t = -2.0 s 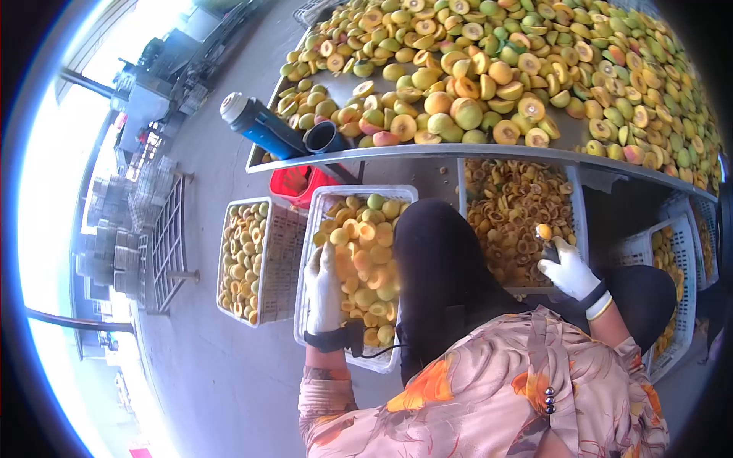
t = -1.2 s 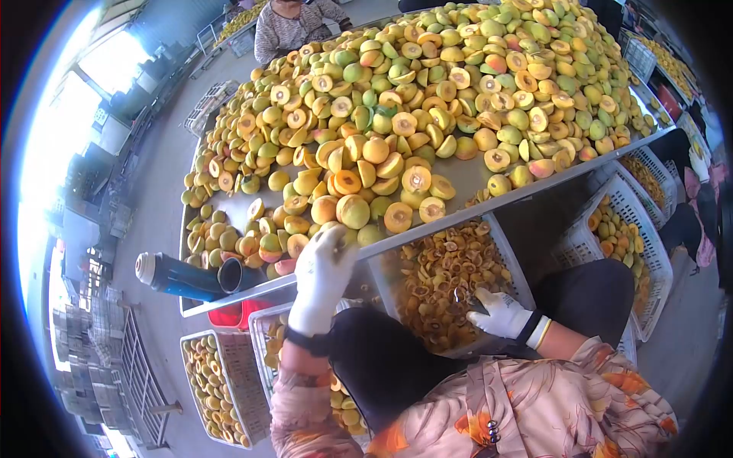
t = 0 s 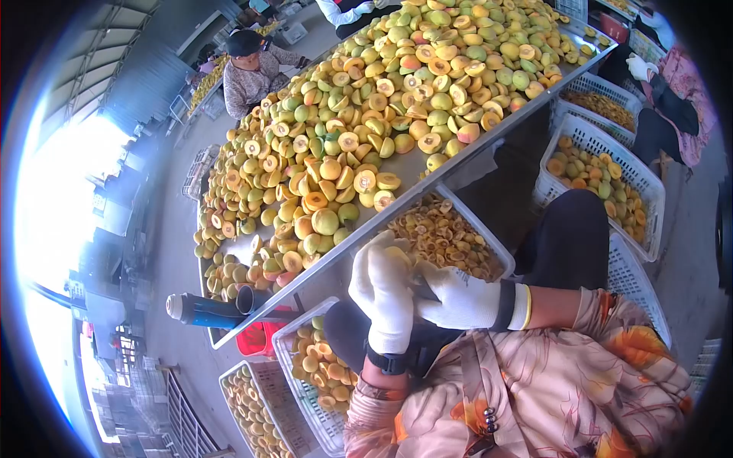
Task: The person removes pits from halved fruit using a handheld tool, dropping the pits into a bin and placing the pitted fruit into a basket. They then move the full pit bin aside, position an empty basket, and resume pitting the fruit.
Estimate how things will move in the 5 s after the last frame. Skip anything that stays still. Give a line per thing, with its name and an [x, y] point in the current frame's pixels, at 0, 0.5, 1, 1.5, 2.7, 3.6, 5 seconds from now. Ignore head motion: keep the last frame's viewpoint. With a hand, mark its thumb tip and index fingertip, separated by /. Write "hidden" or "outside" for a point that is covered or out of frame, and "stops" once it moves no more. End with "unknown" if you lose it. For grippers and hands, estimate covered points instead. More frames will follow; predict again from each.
metal pitting tool with dark handle: [420, 286] [430, 278] [428, 275] [428, 272] [448, 273] [435, 237] [418, 290]
yellow peach half: [395, 256] [405, 251] [405, 247] [408, 241] hidden hidden hidden
yellow peach half: [384, 200] [384, 200] [384, 200] [384, 200] [384, 200] [364, 203] [395, 267]
left hand: [373, 248]/[389, 237] [389, 239]/[398, 229] [384, 234]/[397, 225] [390, 230]/[406, 221] [311, 300]/[304, 296] [368, 200]/[368, 198] [359, 255]/[383, 241]
right hand: [415, 301]/[408, 285] [429, 302]/[403, 278] [432, 301]/[409, 282] [433, 296]/[418, 282] [461, 282]/[458, 275] [437, 254]/[435, 237] [412, 310]/[395, 287]

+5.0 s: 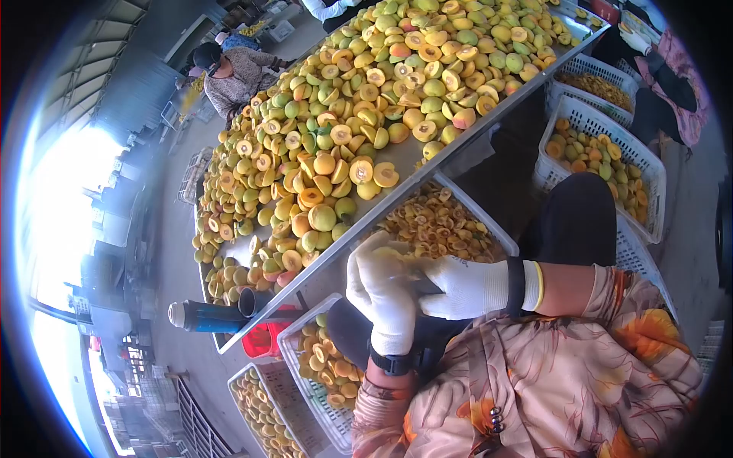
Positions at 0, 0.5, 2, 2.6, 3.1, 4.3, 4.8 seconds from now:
metal pitting tool with dark handle: [421, 285] [421, 280] [446, 256] [424, 235] [419, 270] [423, 281] [415, 275]
yellow peach half: [361, 172] [361, 172] [362, 168] [374, 207] [394, 245] [400, 252] [392, 246]
left hand: [356, 252]/[382, 236] [363, 238]/[386, 223] [367, 170]/[346, 160] [372, 201]/[377, 191] [362, 245]/[385, 229] [373, 239]/[393, 234] [361, 230]/[390, 229]
right hand: [416, 306]/[397, 283] [426, 299]/[398, 282] [457, 263]/[456, 258] [428, 252]/[430, 230] [414, 291]/[401, 290] [423, 299]/[406, 286] [420, 290]/[400, 283]

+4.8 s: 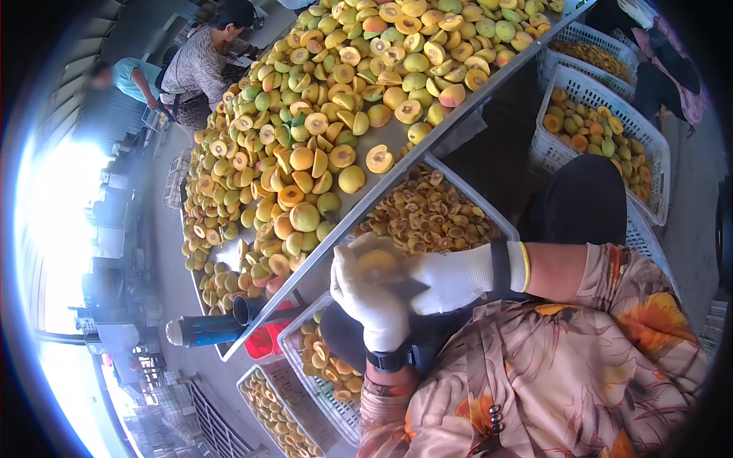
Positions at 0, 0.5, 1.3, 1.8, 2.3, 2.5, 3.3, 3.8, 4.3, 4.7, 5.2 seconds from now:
metal pitting tool with dark handle: [407, 287] [415, 284] [410, 306] [442, 251] [440, 245] [428, 211] [398, 286] [407, 290] [417, 287] [443, 260] [442, 263]
yellow peach half: [377, 262] [391, 262] [360, 291] hidden hidden hidden hidden hidden hidden hidden hidden
yellow peach half: [379, 159] [379, 159] [379, 159] [379, 159] [385, 148] [363, 165] [365, 271] [369, 265] [391, 256] hidden hidden
left hand: [338, 250]/[373, 242] [351, 240]/[395, 238] [340, 277]/[353, 268] [302, 290]/[291, 281] [396, 159]/[375, 150] [362, 164]/[363, 157] [328, 274]/[347, 247] [341, 255]/[365, 225] [353, 245]/[393, 217] [304, 307]/[293, 305] [370, 176]/[341, 163]
right hand: [413, 305]/[391, 296] [425, 310]/[411, 305] [446, 338]/[448, 333] [455, 258]/[454, 251] [442, 250]/[445, 243] [431, 230]/[435, 212] [401, 303]/[404, 278] [406, 319]/[394, 293] [438, 327]/[437, 322] [459, 273]/[456, 261] [453, 270]/[448, 261]

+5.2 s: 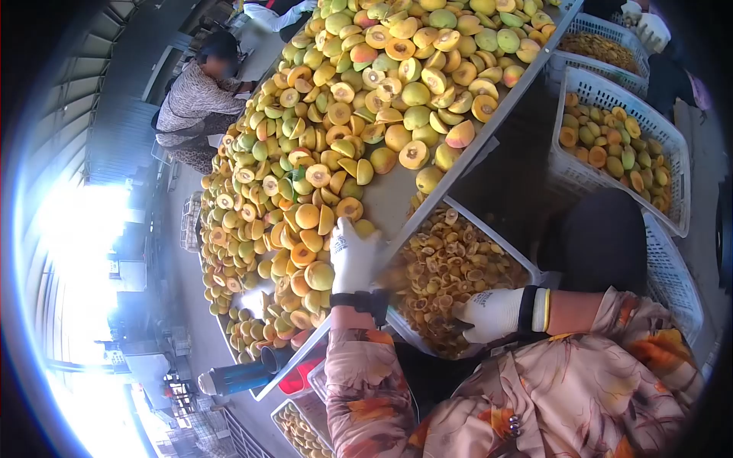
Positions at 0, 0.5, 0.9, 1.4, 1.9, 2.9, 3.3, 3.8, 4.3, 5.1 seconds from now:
metal pitting tool with dark handle: [459, 324] [427, 340] [437, 376] [442, 373] [438, 389] [453, 303] [437, 284] [422, 367] [425, 393] [428, 379]
yellow peach half: [364, 229] [389, 333] [405, 362] [412, 363] [395, 354] hidden hidden hidden hidden hidden
yellow peach half: [349, 210] [349, 210] [349, 210] [349, 210] [349, 210] [351, 208] [356, 251] [390, 350] [392, 375] [397, 365]
left hand: [380, 234]/[348, 222] [360, 356]/[368, 302] [372, 377]/[384, 342] [376, 377]/[395, 338] [357, 353]/[392, 327] [357, 217]/[346, 198] [363, 254]/[357, 230] [360, 363]/[377, 332] [361, 388]/[377, 365] [358, 377]/[382, 347]
right hand: [470, 333]/[466, 320] [426, 350]/[425, 331] [431, 389]/[426, 373] [447, 399]/[429, 387] [470, 415]/[473, 407] [459, 310]/[462, 301] [439, 308]/[437, 282] [422, 382]/[414, 369] [425, 405]/[417, 394] [429, 394]/[408, 386]

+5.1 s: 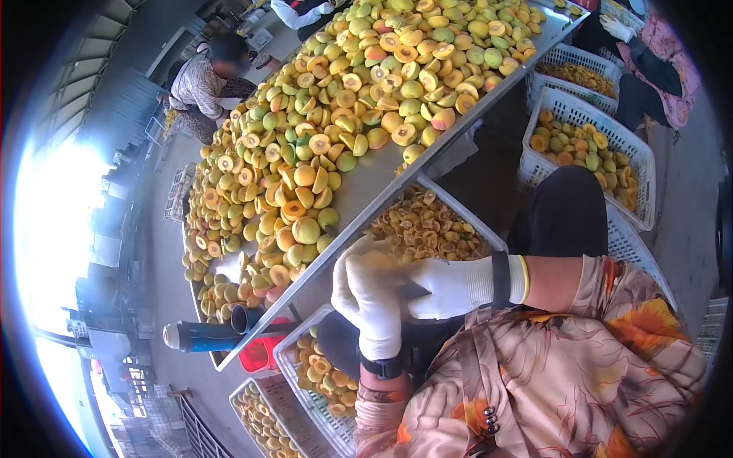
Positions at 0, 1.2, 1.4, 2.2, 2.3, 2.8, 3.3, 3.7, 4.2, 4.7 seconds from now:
metal pitting tool with dark handle: [408, 290] [410, 282] [415, 287] [438, 257] [424, 254] [401, 258] [409, 295] [398, 299] [408, 280] [405, 282]
yellow peach half: [381, 262] [394, 259] [336, 298] hidden hidden hidden hidden hidden hidden hidden
large yellow-green peach half: [306, 229] [306, 229] [306, 229] [306, 226] [306, 227] [332, 256] [375, 278] [368, 282] [380, 265] [377, 259]
left hand: [348, 258]/[369, 242] [354, 242]/[399, 237] [301, 287]/[330, 278] [322, 226]/[292, 224] [320, 231]/[291, 226] [317, 275]/[324, 242] [350, 277]/[363, 259] [342, 283]/[354, 267] [357, 257]/[368, 255] [353, 249]/[366, 242]
right hand: [408, 306]/[388, 298] [433, 314]/[439, 312] [438, 320]/[434, 317] [445, 260]/[445, 253] [429, 261]/[430, 249] [407, 276]/[406, 256] [407, 304]/[405, 294] [397, 311]/[401, 294] [408, 283]/[412, 276] [401, 299]/[396, 292]

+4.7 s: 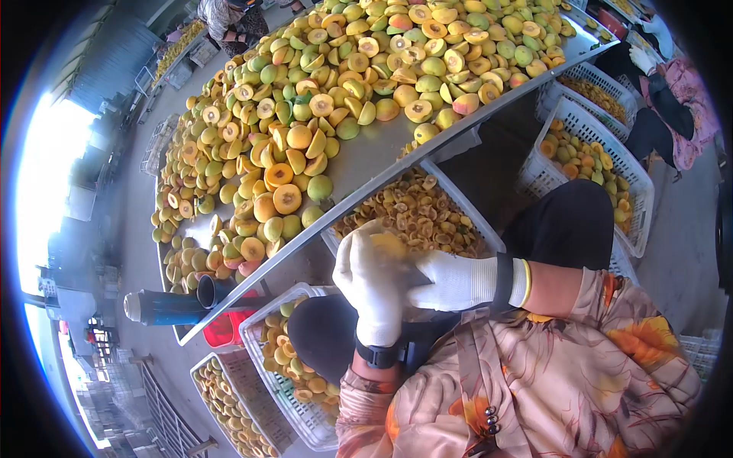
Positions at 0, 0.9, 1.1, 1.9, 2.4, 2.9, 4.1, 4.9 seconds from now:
metal pitting tool with dark handle: [412, 276] [403, 286] [401, 292] [422, 287] [417, 267] [418, 255] [410, 313] [412, 273]
large yellow-green peach half: [387, 246] [379, 257] [379, 267] [317, 315] hidden hidden hidden hidden
yellow peach half: [286, 198] [286, 198] [286, 198] [286, 198] [286, 198] [289, 197] [382, 285] [295, 314]
left hand: [361, 231]/[376, 224] [346, 240]/[379, 231] [349, 247]/[387, 239] [262, 315]/[310, 283] [258, 276]/[242, 268] [293, 202]/[277, 197] [354, 281]/[361, 255] [262, 304]/[287, 288]
right hand: [406, 295]/[400, 286] [400, 315]/[397, 312] [403, 325]/[407, 328] [420, 324]/[423, 311] [423, 282]/[424, 266] [421, 271]/[424, 254] [410, 338]/[391, 314] [420, 291]/[421, 279]

